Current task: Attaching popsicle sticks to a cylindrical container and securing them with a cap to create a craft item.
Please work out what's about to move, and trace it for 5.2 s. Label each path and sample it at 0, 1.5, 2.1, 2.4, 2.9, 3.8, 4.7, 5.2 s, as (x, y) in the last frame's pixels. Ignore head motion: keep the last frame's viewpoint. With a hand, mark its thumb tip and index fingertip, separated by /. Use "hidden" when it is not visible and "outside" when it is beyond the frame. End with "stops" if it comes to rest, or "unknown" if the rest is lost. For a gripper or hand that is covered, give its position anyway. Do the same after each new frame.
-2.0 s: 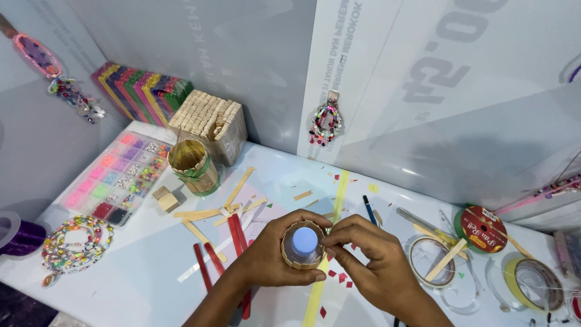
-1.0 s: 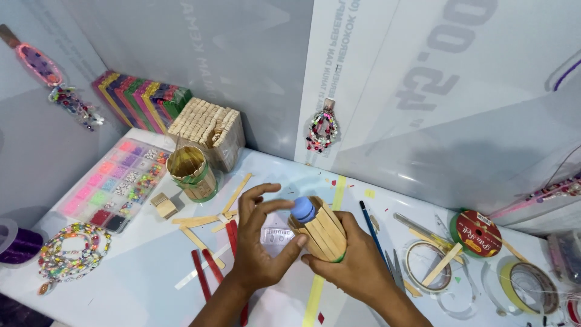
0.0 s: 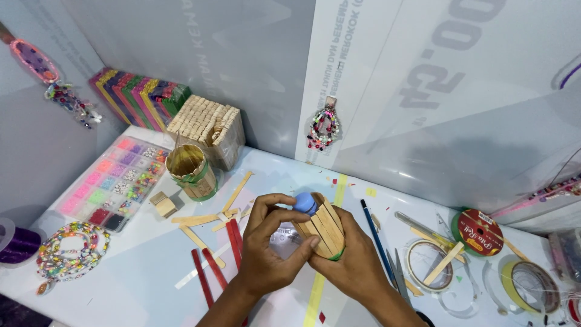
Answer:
blue-capped bottle covered in popsicle sticks: (320, 226) (292, 231) (312, 241) (306, 253) (307, 254) (307, 268) (321, 261) (316, 272)
left hand: (315, 237)/(305, 217) (316, 259)/(312, 217) (325, 266)/(325, 209) (315, 264)/(308, 188) (329, 267)/(321, 202) (326, 289)/(338, 222) (325, 314)/(307, 184) (339, 314)/(339, 210)
right hand: (306, 249)/(324, 207) (324, 262)/(335, 199) (304, 281)/(301, 240) (300, 297)/(295, 252) (293, 287)/(287, 259) (302, 311)/(305, 290) (303, 311)/(291, 257) (303, 302)/(289, 272)

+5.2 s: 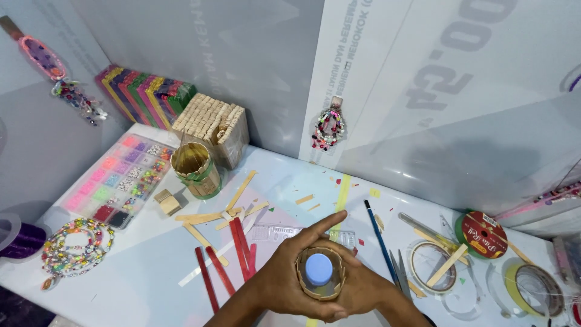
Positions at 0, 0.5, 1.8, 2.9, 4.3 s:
blue-capped bottle covered in popsicle sticks: (320, 272) (318, 270) (309, 262) (312, 251) (311, 248)
left hand: (344, 314)/(343, 210) (339, 292)/(350, 226) (340, 284)/(335, 213) (328, 261)/(323, 202) (331, 275)/(334, 219)
right hand: (306, 301)/(292, 272) (311, 302)/(294, 254) (338, 269)/(332, 237) (302, 287)/(301, 238) (298, 283)/(298, 241)

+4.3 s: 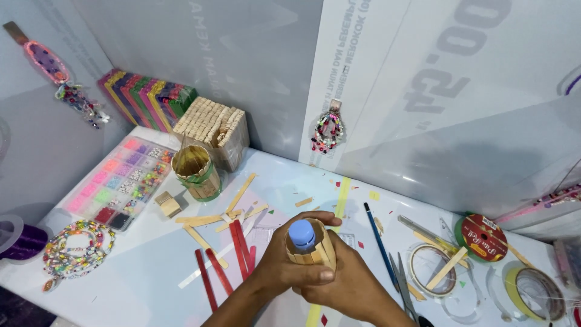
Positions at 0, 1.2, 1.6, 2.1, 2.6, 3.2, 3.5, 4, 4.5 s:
blue-capped bottle covered in popsicle sticks: (310, 249) (307, 258) (309, 258) (314, 265) (310, 263) (312, 259) (316, 269) (323, 258) (320, 270)
left hand: (330, 275)/(334, 221) (335, 274)/(333, 224) (335, 265)/(331, 223) (330, 261)/(331, 229) (332, 255)/(319, 224) (344, 277)/(334, 222) (347, 285)/(337, 225) (348, 302)/(326, 206) (351, 292)/(339, 248)
right hand: (297, 283)/(298, 242) (340, 267)/(333, 242) (336, 261)/(328, 251) (337, 267)/(329, 251) (328, 281)/(326, 243) (313, 294)/(305, 246) (304, 285)/(300, 238) (303, 278)/(308, 227) (301, 269)/(292, 229)

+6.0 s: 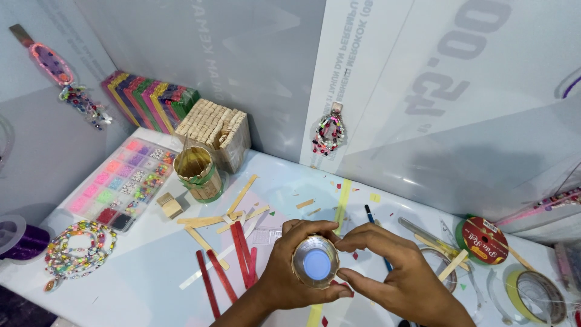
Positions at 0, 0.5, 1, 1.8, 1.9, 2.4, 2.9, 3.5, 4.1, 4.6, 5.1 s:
blue-capped bottle covered in popsicle sticks: (315, 263) (314, 260) (313, 261) (310, 257) (312, 253) (330, 259) (324, 252) (331, 254) (332, 255) (364, 237) (355, 245)
left hand: (349, 298)/(335, 227) (345, 284)/(335, 232) (337, 279)/(334, 247) (338, 273)/(330, 247) (340, 271)/(326, 237) (347, 272)/(322, 204) (352, 273)/(335, 230) (350, 282)/(348, 241) (346, 283)/(343, 246) (322, 267)/(337, 222) (320, 258)/(333, 227)
right hand: (338, 273)/(336, 247) (334, 273)/(337, 260) (331, 274)/(337, 266) (328, 282)/(333, 234) (322, 285)/(321, 226) (317, 275)/(317, 233) (312, 289)/(315, 214) (305, 271)/(310, 243) (305, 263)/(308, 243) (332, 235)/(344, 215) (326, 243)/(340, 216)

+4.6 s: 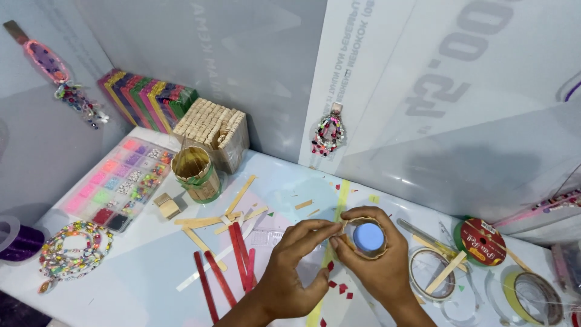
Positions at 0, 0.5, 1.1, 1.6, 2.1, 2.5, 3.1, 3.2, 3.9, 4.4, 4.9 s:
blue-capped bottle covered in popsicle sticks: (365, 240) (356, 247) (354, 256) (352, 259) (352, 260) (349, 258) (345, 245) (344, 245) (345, 240) stops
left hand: (323, 270)/(339, 225) (321, 261)/(334, 230) (323, 251)/(332, 236) (328, 252)/(333, 240) (328, 252)/(333, 240) (326, 253)/(328, 241) (314, 246)/(328, 244) (314, 246)/(327, 244) (315, 247)/(329, 248) (319, 246)/(330, 241) (331, 251)/(325, 234)
right hand: (333, 238)/(346, 218) (327, 246)/(341, 218) (323, 251)/(339, 231) (321, 253)/(336, 233) (322, 255)/(335, 234) (317, 259)/(331, 228) (309, 275)/(326, 226) (309, 273)/(326, 225) (309, 263)/(330, 224) (309, 260)/(332, 220) (315, 255)/(340, 215)

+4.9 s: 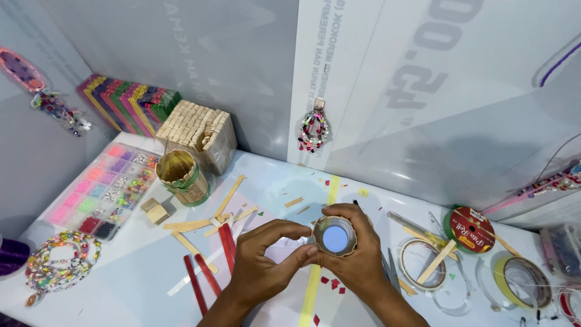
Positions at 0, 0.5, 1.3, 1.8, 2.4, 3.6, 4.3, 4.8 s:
left hand: (317, 249)/(310, 232) (306, 241)/(309, 232) (301, 241)/(311, 240) (308, 245)/(311, 241) (308, 244)/(307, 232) (311, 241)/(308, 219) (319, 247)/(316, 234) (314, 245)/(315, 236)
right hand: (303, 253)/(326, 212) (300, 264)/(323, 216) (297, 264)/(315, 226) (293, 261)/(317, 219) (299, 256)/(324, 214) (312, 239)/(335, 215) (308, 246)/(325, 223) (306, 247)/(321, 224)

